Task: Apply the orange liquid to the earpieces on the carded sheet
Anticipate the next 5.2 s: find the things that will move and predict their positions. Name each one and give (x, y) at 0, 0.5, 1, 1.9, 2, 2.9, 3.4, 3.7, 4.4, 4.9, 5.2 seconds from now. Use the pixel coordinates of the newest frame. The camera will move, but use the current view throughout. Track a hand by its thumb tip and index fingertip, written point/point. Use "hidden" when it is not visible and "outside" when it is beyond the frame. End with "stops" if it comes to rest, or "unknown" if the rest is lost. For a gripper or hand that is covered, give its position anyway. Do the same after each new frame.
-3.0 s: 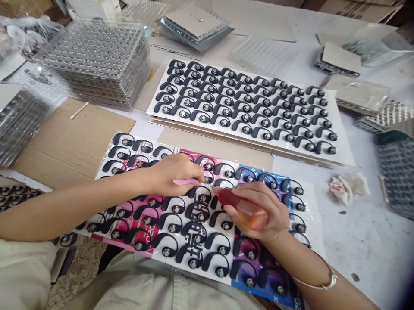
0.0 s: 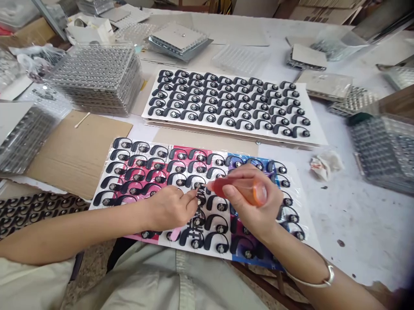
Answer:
orange liquid squeeze bottle: (239, 189) (225, 191) (224, 194) (224, 194) (224, 194) (230, 194) (226, 194) (226, 195) (229, 198) stops
pink tweezers: (178, 229) (181, 234) (180, 236) (180, 236) (180, 236) (180, 235) (180, 235) (179, 236) (180, 234) (179, 204) (179, 201)
left hand: (190, 202)/(193, 201) (192, 207)/(194, 203) (191, 207)/(194, 202) (192, 206)/(194, 203) (192, 206)/(193, 203) (190, 206)/(195, 202) (191, 206)/(194, 202) (191, 205)/(194, 202) (191, 204)/(192, 202) (182, 193)/(188, 194) (182, 193)/(190, 194)
right hand: (223, 184)/(230, 180) (211, 188)/(219, 182) (209, 191)/(217, 182) (210, 191)/(217, 183) (210, 191)/(217, 183) (215, 190)/(223, 185) (212, 191)/(220, 184) (211, 192)/(218, 185) (215, 192)/(222, 187) stops

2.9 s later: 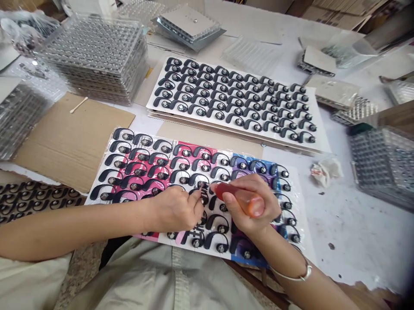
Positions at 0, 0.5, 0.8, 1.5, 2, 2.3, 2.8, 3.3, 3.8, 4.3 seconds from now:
pink tweezers: (182, 234) (182, 234) (182, 235) (182, 233) (182, 202) (182, 200) (182, 198) (182, 193) (181, 187) (181, 181)
left hand: (194, 205)/(198, 201) (194, 205)/(197, 202) (195, 205)/(197, 201) (195, 203)/(195, 201) (186, 192)/(192, 193) (185, 192)/(193, 193) (185, 191)/(193, 193) (187, 190)/(196, 192) (188, 189)/(195, 193) (190, 187)/(197, 189)

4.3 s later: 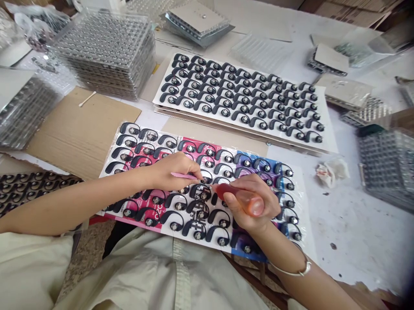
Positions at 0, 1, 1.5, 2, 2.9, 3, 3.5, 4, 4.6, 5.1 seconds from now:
orange liquid squeeze bottle: (240, 198) (236, 198) (300, 184) (400, 243) (241, 216) (240, 217) (236, 216) (235, 217) (234, 217) (240, 218)
pink tweezers: (185, 176) (186, 172) (184, 172) (178, 200) (187, 253) stops
left hand: (194, 181)/(201, 183) (196, 180)/(200, 181) (195, 180)/(199, 182) (194, 191)/(200, 193) (199, 221)/(201, 214) stops
right hand: (224, 191)/(233, 187) (219, 192)/(230, 186) (298, 169)/(293, 178) outside/(348, 225) (225, 207)/(235, 204) (224, 207)/(235, 204) (220, 207)/(231, 203) (220, 207)/(232, 204) (219, 208)/(230, 205) (225, 207)/(237, 205)

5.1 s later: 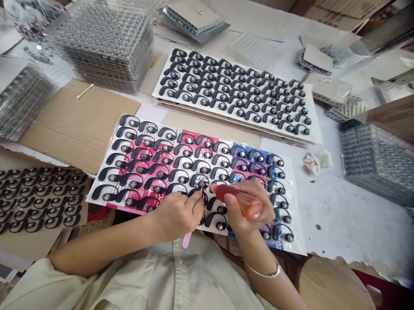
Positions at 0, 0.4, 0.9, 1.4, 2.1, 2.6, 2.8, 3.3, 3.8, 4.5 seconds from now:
pink tweezers: (188, 236) (188, 236) (188, 236) (187, 234) (187, 232) (185, 222) (184, 222) (183, 220) (183, 210) (182, 193)
left hand: (199, 205)/(200, 202) (200, 206)/(200, 202) (199, 205)/(200, 202) (199, 204)/(200, 202) (197, 204)/(200, 202) (192, 200)/(197, 199) (191, 200)/(196, 199) (190, 200)/(198, 197) (191, 194)/(197, 195) (194, 191)/(198, 193)

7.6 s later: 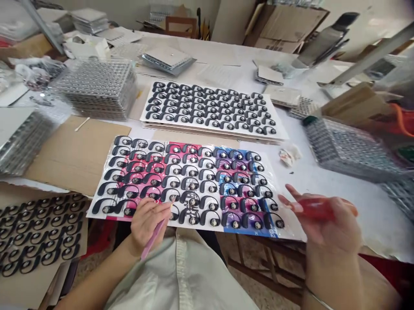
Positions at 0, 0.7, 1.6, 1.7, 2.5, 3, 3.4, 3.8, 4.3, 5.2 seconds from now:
orange liquid squeeze bottle: (323, 209) hidden (211, 194) (211, 193) (210, 194) (208, 198) (207, 201) (208, 201) (217, 203) (211, 203)
pink tweezers: (153, 238) (174, 230) (179, 238) stops
colorful carded sheet of earpieces: (192, 185) (186, 170) stops
left hand: (167, 212)/(172, 213) (181, 203)/(188, 202) stops

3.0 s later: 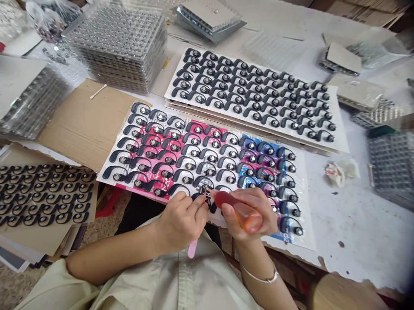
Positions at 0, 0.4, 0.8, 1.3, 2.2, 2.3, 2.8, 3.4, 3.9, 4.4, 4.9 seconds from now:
orange liquid squeeze bottle: (238, 210) (237, 215) (239, 215) (249, 219) (241, 217) (242, 219) stops
pink tweezers: (193, 245) (194, 245) (194, 245) (193, 243) (192, 242) (191, 243) (190, 235) (186, 221) (185, 215) (185, 213) (182, 204)
left hand: (206, 208)/(205, 208) (206, 209)/(205, 208) (208, 208)/(206, 208) (205, 206)/(207, 206) (204, 207)/(206, 206) (204, 206)/(206, 206) (200, 204)/(205, 205) (196, 201)/(204, 203) (195, 199)/(203, 202) (195, 199)/(203, 201) (197, 195)/(202, 197)
right hand: (222, 202)/(234, 198) (220, 204)/(232, 200) (222, 204)/(234, 201) (232, 208)/(246, 205) (226, 207)/(238, 204) (227, 207)/(239, 205) (228, 208)/(240, 207) stops

